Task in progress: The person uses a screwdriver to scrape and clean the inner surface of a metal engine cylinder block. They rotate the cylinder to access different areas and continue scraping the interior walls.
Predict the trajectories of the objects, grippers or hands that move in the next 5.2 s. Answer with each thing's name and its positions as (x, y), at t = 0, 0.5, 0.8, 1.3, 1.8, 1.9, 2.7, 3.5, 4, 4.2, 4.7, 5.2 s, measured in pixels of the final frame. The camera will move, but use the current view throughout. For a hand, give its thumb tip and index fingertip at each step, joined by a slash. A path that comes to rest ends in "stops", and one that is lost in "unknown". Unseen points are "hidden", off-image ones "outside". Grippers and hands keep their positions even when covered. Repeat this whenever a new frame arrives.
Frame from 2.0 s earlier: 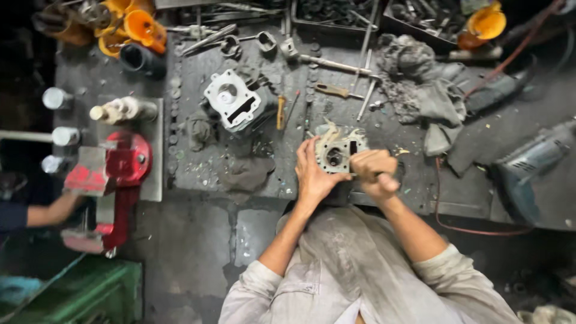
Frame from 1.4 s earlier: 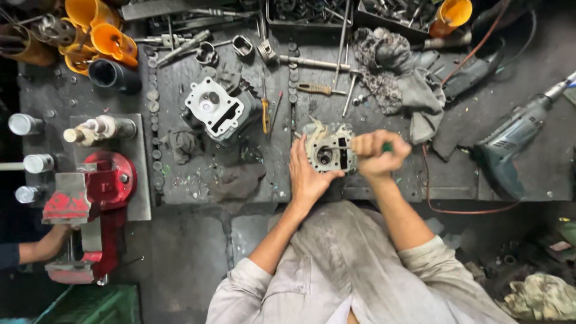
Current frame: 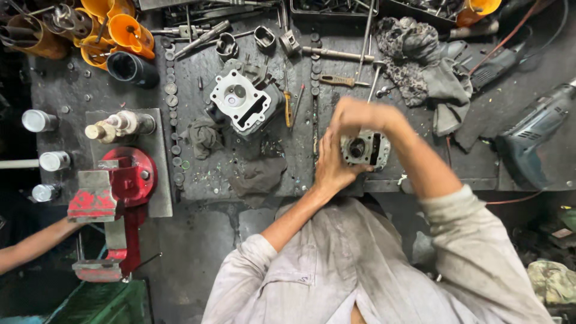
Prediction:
dirty metal cylinder head with gasket residue: (364, 148) (364, 152) (362, 150) (359, 142) (363, 139) (363, 141) (371, 129) stops
green-handled screwdriver: (349, 121) (342, 136) (351, 133) (395, 142) (402, 144) (399, 154) (413, 147) (401, 143) (411, 150) (409, 147) (394, 137) (433, 142)
left hand: (370, 168)/(338, 125) (367, 168)/(338, 128) (367, 167)/(333, 123) (369, 163)/(332, 126) (360, 181)/(333, 129) (355, 176)/(341, 128) (384, 160)/(338, 111) (384, 159)/(340, 113) (383, 156)/(336, 113) stops
right hand: (338, 127)/(351, 131) (340, 142)/(343, 137) (346, 131)/(356, 133) (437, 140)/(413, 150) (437, 135)/(416, 150) (417, 158)/(401, 168) (444, 165)/(427, 171) (437, 156)/(418, 158) (441, 158)/(422, 159) (441, 158)/(421, 158) (413, 135)/(393, 139) (482, 155)/(448, 167)

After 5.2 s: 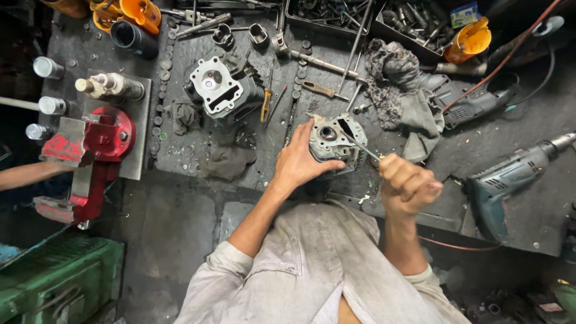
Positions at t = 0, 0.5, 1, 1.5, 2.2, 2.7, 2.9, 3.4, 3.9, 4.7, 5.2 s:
green-handled screwdriver: (382, 160) (356, 150) (371, 150) (368, 151) (357, 143) (366, 149) (365, 145) (376, 135) (374, 127) (371, 117) (362, 124)
right hand: (419, 179)/(393, 187) (385, 160)/(369, 168) (402, 159)/(377, 170) (397, 165)/(377, 176) (390, 142)/(375, 167) (390, 161)/(388, 173) (392, 159)/(387, 174) (420, 124)/(410, 144) (421, 109)/(411, 130) (414, 91)/(407, 113) (394, 108)/(393, 128)

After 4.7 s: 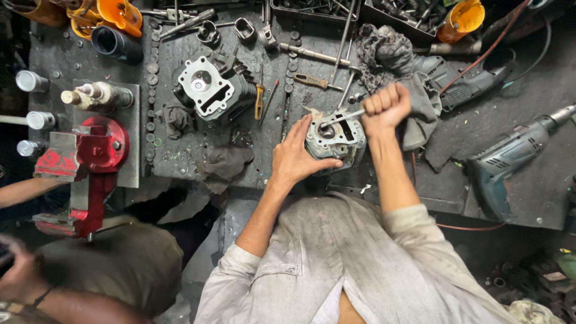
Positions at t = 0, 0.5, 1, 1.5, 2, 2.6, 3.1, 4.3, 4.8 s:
dirty metal cylinder head with gasket residue: (335, 137) (334, 139) (336, 141) (335, 153) (333, 162) (333, 159) (335, 161) (337, 159) (313, 145)
green-handled screwdriver: (364, 112) (356, 122) (366, 126) (364, 136) (353, 154) (352, 147) (359, 152) (398, 180) (407, 183)
left hand: (339, 168)/(307, 117) (339, 166)/(307, 116) (338, 171)/(306, 118) (335, 190)/(310, 133) (328, 195)/(310, 143) (328, 197)/(310, 144) (329, 199)/(311, 147) (355, 147)/(351, 128) (323, 138)/(315, 119)
right hand: (406, 83)/(401, 106) (387, 104)/(386, 123) (408, 107)/(402, 126) (396, 109)/(395, 128) (376, 129)/(384, 145) (375, 132)/(380, 146) (389, 136)/(390, 153) (442, 172)/(426, 189) (452, 179)/(435, 196)

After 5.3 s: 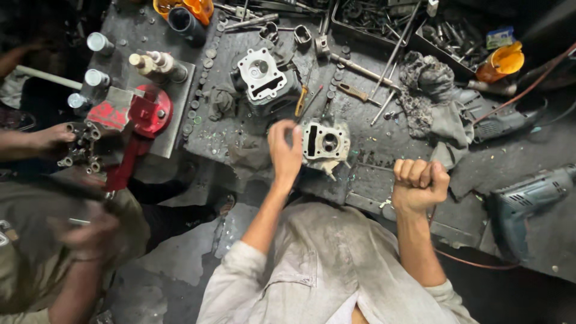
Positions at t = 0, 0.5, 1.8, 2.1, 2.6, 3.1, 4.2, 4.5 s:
dirty metal cylinder head with gasket residue: (325, 147) (325, 147) (333, 144) (334, 135) (335, 141) stops
green-handled screwdriver: (398, 170) (418, 196) (387, 163) (365, 147) (378, 128) (375, 133) (379, 151) (379, 151)
left hand: (298, 127)/(295, 125) (330, 75)/(331, 76) (314, 127)/(308, 123) (309, 122)/(303, 122) (315, 131)/(307, 129) (316, 132)/(309, 130) stops
right hand: (440, 165)/(426, 183) (463, 190)/(447, 207) (424, 162)/(418, 175) (389, 148)/(389, 159) (409, 102)/(401, 124) (414, 99)/(403, 120) (419, 140)/(406, 149) (421, 140)/(409, 147)

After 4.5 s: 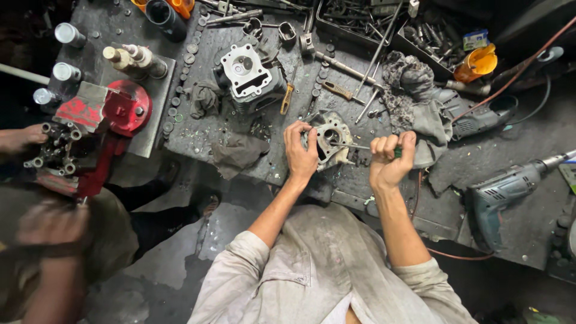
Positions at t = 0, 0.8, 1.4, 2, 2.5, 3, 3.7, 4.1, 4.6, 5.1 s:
dirty metal cylinder head with gasket residue: (328, 140) (335, 141) (334, 140) (334, 141) (333, 147) (323, 140) (310, 147) (312, 148) (314, 149) (308, 153)
green-handled screwdriver: (373, 148) (356, 120) (373, 137) (357, 140) (362, 157) (431, 199) (396, 184) (349, 160) (314, 160) (313, 160)
left hand: (315, 130)/(308, 129) (324, 125)/(319, 121) (326, 125)/(319, 124) (326, 126)/(319, 125) (327, 131)/(322, 125) (343, 173)/(352, 162) (298, 126)/(301, 124) (294, 126)/(296, 120) (293, 132)/(294, 125) (285, 129)/(288, 124)
right hand: (413, 136)/(402, 143) (370, 75)/(371, 90) (412, 108)/(405, 112) (370, 121)/(370, 125) (400, 161)/(390, 167) (477, 203)/(459, 208) (436, 185)/(423, 195) (368, 185)/(374, 190) (303, 173)/(318, 177) (303, 179)/(323, 182)

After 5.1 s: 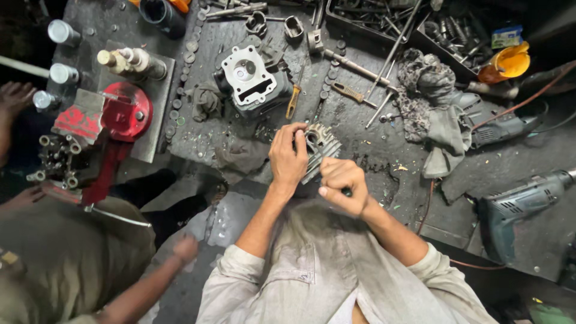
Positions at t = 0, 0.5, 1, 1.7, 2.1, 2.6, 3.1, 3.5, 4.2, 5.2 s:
dirty metal cylinder head with gasket residue: (319, 149) (320, 147) (318, 149) (321, 150) (322, 150) (321, 148) (325, 151) (333, 150) (327, 152) (322, 154)
green-handled screwdriver: (332, 171) (330, 162) (330, 150) (327, 173) (327, 172) (327, 168) (331, 170) (337, 169) (367, 187) (360, 175)
thick steel rod: (356, 68) (356, 68) (356, 68) (356, 68) (356, 68) (356, 68) (356, 68) (356, 68) (360, 68) (428, 158)
left hand: (300, 131)/(304, 126) (300, 133)/(305, 128) (300, 133)/(304, 128) (299, 134)/(304, 128) (300, 136)/(304, 130) (300, 135)/(305, 128) (304, 136)/(307, 130) (315, 147)/(322, 140) (355, 184)/(389, 183) (351, 178)/(369, 172)
right hand: (321, 191)/(341, 194) (320, 178)/(338, 184) (330, 159)/(343, 167) (321, 202)/(340, 199) (320, 193)/(334, 196) (324, 183)/(336, 188) (327, 195)/(338, 198) (335, 192)/(342, 196) (373, 87)/(376, 82) (430, 166)/(425, 154)

